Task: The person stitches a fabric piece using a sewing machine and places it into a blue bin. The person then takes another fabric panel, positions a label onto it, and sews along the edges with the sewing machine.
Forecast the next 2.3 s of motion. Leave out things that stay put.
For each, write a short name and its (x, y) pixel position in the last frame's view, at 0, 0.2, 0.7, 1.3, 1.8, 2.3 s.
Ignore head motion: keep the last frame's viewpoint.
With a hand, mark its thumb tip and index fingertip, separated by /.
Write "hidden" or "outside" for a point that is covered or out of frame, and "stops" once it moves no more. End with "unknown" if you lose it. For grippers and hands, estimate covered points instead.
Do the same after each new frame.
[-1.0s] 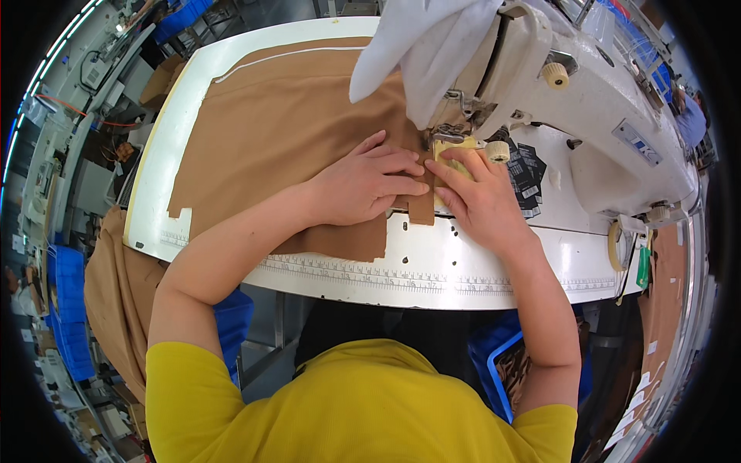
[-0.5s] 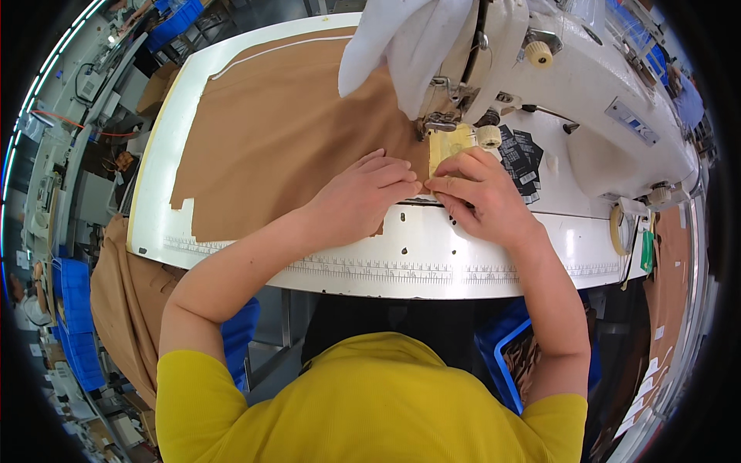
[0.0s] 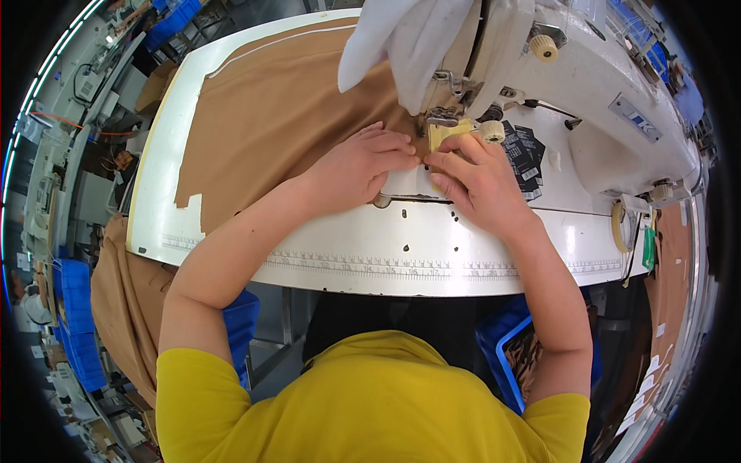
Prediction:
brown fabric panel with white trim: (289, 118) (289, 110) (286, 108) (284, 107) (284, 104) (278, 100)
left hand: (383, 169)/(413, 164) (382, 150)/(413, 150) (386, 139)/(409, 136) (387, 140)/(408, 137) (389, 136)/(408, 134) (372, 110)/(379, 83)
right hand: (437, 180)/(433, 165) (435, 170)/(434, 151) (489, 122)/(491, 113) (499, 106)/(501, 111) (485, 126)/(493, 136) (476, 140)/(485, 150)

